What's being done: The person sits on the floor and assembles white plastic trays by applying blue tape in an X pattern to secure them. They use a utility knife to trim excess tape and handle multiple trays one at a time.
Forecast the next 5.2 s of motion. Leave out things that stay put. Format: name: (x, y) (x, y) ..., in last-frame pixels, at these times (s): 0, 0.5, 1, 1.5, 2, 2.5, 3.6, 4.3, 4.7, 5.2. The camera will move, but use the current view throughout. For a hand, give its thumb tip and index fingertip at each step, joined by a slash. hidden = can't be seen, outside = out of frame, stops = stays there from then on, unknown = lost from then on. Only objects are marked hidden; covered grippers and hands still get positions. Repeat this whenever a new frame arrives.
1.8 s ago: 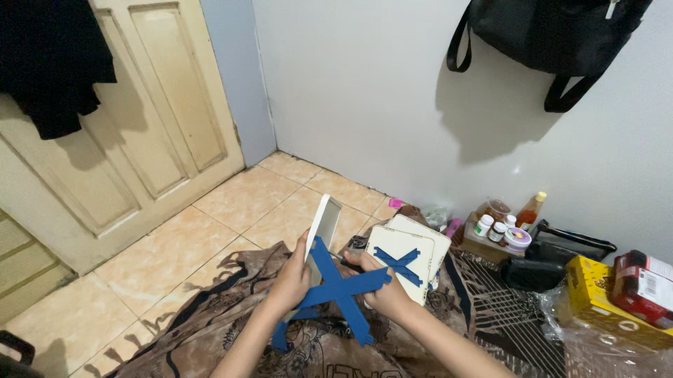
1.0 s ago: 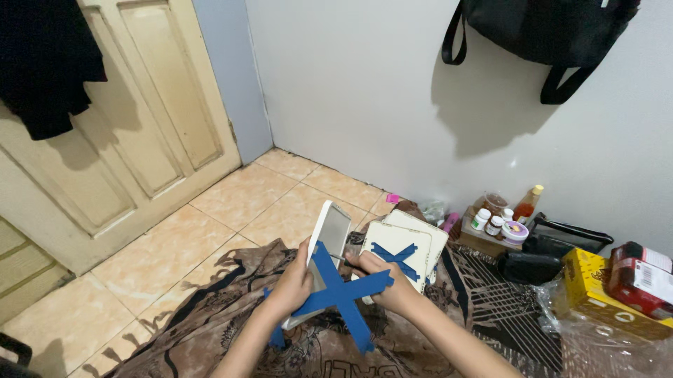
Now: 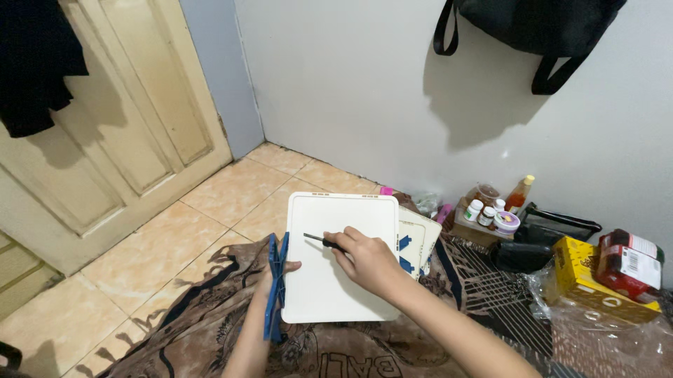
white square plastic tray: (341, 257) (351, 254) (314, 232) (301, 221) (324, 229) (309, 223) (340, 267) (318, 237) (315, 231) (310, 231)
blue X-shaped brace: (277, 283) (271, 281) (321, 292) (315, 286) (314, 299) (318, 290) (274, 294) (321, 301) (327, 293) (329, 289)
black-handled screwdriver: (326, 242) (306, 243) (334, 243) (350, 241) (347, 244) (345, 245) (301, 255) (345, 260) (337, 264) (336, 262)
left hand: (300, 267)/(294, 235) (303, 269)/(294, 241) (286, 268)/(293, 219) (283, 258)/(302, 212) (290, 264)/(298, 226) (288, 260)/(295, 222) (298, 276)/(295, 244) (289, 273)/(293, 232) (292, 267)/(293, 227) (291, 265)/(289, 225)
right hand: (336, 252)/(328, 235) (313, 255)/(308, 237) (341, 254)/(336, 235) (358, 250)/(357, 238) (354, 252)/(341, 232) (351, 255)/(340, 237) (307, 264)/(301, 248) (348, 268)/(337, 253) (334, 273)/(327, 255) (333, 270)/(326, 252)

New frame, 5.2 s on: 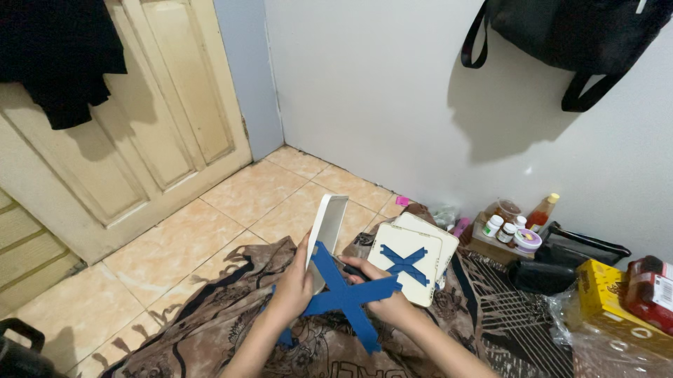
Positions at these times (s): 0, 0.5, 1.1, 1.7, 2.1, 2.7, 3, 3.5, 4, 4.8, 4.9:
white square plastic tray: (327, 237) (328, 245) (315, 240) (335, 277) (330, 257) (326, 277) (326, 277) (345, 272) (337, 255) (298, 247) (302, 247)
blue X-shaped brace: (343, 297) (339, 304) (315, 302) (306, 270) (282, 265) (288, 266) (286, 262) (311, 319) (321, 315) (329, 240) (324, 230)
black-handled screwdriver: (352, 270) (351, 271) (370, 238) (345, 242) (356, 242) (344, 260) (342, 259) (350, 245) (366, 251) (398, 239) (388, 235)
left hand: (306, 270)/(307, 230) (306, 279)/(310, 240) (297, 270)/(302, 238) (324, 263)/(308, 243) (330, 266)/(314, 244) (333, 271)/(322, 249) (335, 268)/(322, 246) (328, 276)/(332, 266) (316, 268)/(326, 246) (294, 242)/(286, 234) (298, 246)/(283, 239)
right hand: (349, 278)/(342, 259) (352, 283)/(343, 265) (362, 254)/(373, 240) (341, 255)/(351, 244) (347, 266)/(345, 248) (349, 278)/(341, 259) (347, 276)/(342, 261) (356, 267)/(356, 255) (370, 262)/(368, 235) (381, 243)/(386, 244) (367, 247)/(377, 244)

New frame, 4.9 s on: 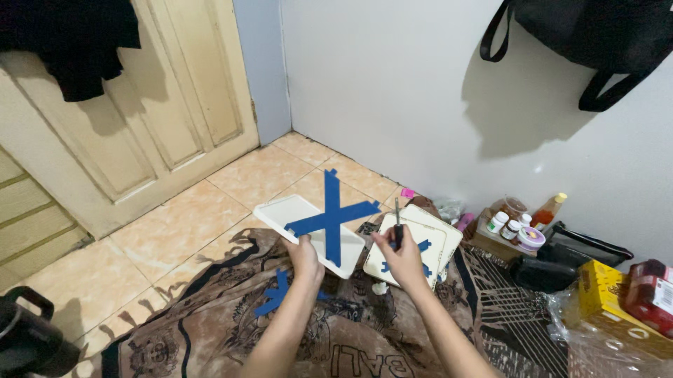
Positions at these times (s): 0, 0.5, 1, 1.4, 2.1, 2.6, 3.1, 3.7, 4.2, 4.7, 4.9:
white square plastic tray: (309, 233) (332, 240) (350, 272) (362, 282) (362, 284) (372, 296) (366, 311) (363, 312) (352, 273) (348, 267) (347, 277)
blue X-shaped brace: (332, 217) (362, 215) (358, 212) (346, 207) (345, 199) (366, 207) (384, 221) (387, 233) (323, 201) (340, 195) (352, 201)
black-handled screwdriver: (397, 226) (387, 224) (366, 229) (347, 233) (329, 234) (335, 233) (342, 243) (343, 248) (344, 234) (329, 225) (329, 224)
left hand: (306, 232)/(291, 225) (323, 244)/(313, 229) (321, 244)/(329, 240) (308, 244)/(321, 242) (319, 244)/(321, 237) (330, 250)/(330, 239) (338, 263)/(337, 250) (337, 265)/(335, 250) (305, 244)/(308, 238) (312, 236)/(314, 230) (322, 241)/(316, 231)
right hand: (376, 237)/(386, 234) (364, 238)/(375, 230) (367, 238)/(362, 248) (353, 235)/(350, 221) (339, 243)/(331, 231) (344, 239)/(343, 231) (355, 245)/(352, 239) (352, 251)/(349, 244) (341, 242)/(345, 233) (331, 235)/(338, 228) (340, 231)/(338, 224)

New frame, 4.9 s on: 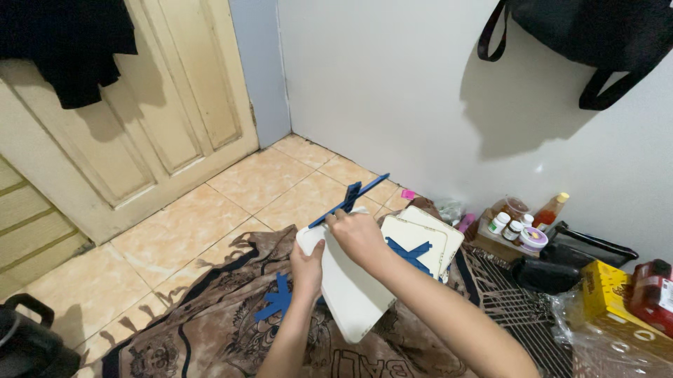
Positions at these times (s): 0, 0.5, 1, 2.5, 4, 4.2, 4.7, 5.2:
white square plastic tray: (348, 275) (351, 290) (350, 274) (365, 247) (346, 276) (359, 277) (344, 227) (332, 246)
blue X-shaped brace: (350, 200) (367, 207) (347, 198) (327, 242) (312, 308) (326, 310) (343, 285) (362, 280)
black-handled screwdriver: (328, 223) (329, 224) (329, 226) (397, 236) (360, 247) (377, 251) (374, 229) (364, 235)
left hand: (322, 240)/(316, 231) (327, 248)/(323, 238) (319, 240)/(315, 232) (328, 249)/(326, 237) (346, 280)/(337, 259) (340, 273)/(344, 261) (325, 251)/(322, 240) (330, 262)/(331, 213)
right hand: (339, 229)/(336, 222) (344, 231)/(343, 224) (336, 234)/(337, 222) (383, 243)/(396, 247) (355, 268)/(358, 249) (363, 268)/(364, 248) (365, 234)/(369, 237) (350, 240)/(348, 242)

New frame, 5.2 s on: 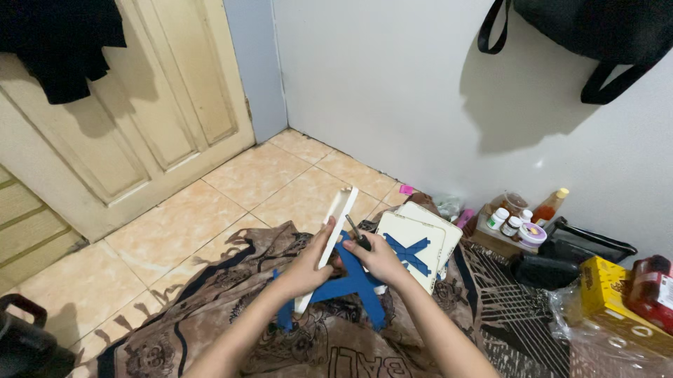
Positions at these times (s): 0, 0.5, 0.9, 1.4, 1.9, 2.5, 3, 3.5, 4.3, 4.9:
white square plastic tray: (327, 248) (336, 249) (336, 236) (312, 238) (330, 209) (335, 208) (330, 204) (358, 280) (342, 288) (343, 280)
blue X-shaped brace: (357, 282) (364, 287) (360, 283) (318, 297) hidden hidden hidden (303, 299) (313, 314) (314, 318)
black-handled screwdriver: (360, 236) (356, 240) (355, 233) (379, 244) (393, 285) (393, 318) (384, 307) (387, 252) (362, 253) (362, 255)
left hand: (325, 264)/(326, 214) (331, 269)/(338, 222) (326, 261)/(336, 216) (317, 259)/(341, 236) (331, 266)/(348, 250) (330, 273)/(350, 262) (322, 244)/(345, 235) (339, 285)/(332, 250) (348, 288)/(330, 265) (325, 275)/(327, 268)
right hand: (345, 242)/(343, 243) (342, 244)/(344, 248) (340, 236)/(340, 242) (371, 239)/(386, 238) (370, 289)/(391, 273) (366, 300)/(377, 286) (365, 269)/(375, 266) (373, 255)/(386, 253) (357, 266)/(359, 254) (355, 262)/(363, 251)

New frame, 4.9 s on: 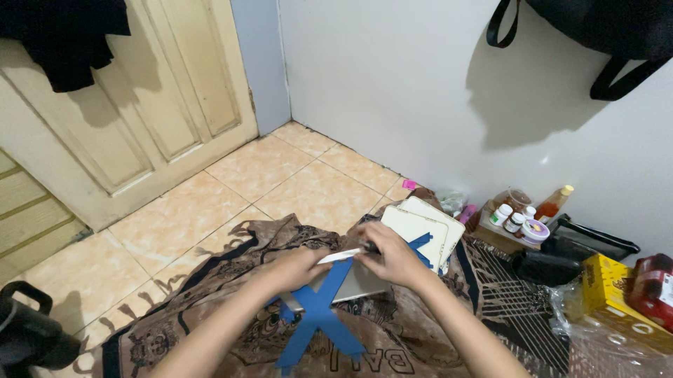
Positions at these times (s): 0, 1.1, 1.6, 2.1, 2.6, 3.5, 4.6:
white square plastic tray: (347, 273) (348, 288) (344, 267) (339, 240) (389, 243) (379, 250) (354, 249)
blue X-shaped brace: (318, 310) (357, 230) (392, 258) (370, 265) (388, 280) (390, 287) (368, 284)
black-handled screwdriver: (367, 248) (398, 247) (390, 263) (381, 280) (393, 282) (383, 291) (374, 276)
second blue X-shaped brace: (413, 248) (413, 248) (413, 248) (387, 239) (390, 290) (402, 300) (395, 297)
left hand: (329, 267)/(331, 261) (274, 243)/(285, 258) (327, 266)/(316, 243) (329, 231)/(331, 216) (383, 225)/(388, 212) (369, 231)/(369, 219) (345, 224)/(341, 216)
right hand: (359, 255)/(368, 244) (386, 248)/(389, 252) (373, 287)/(377, 292) (381, 284)/(386, 277) (398, 289)/(396, 279) (383, 300)/(382, 294) (377, 280)/(376, 277)

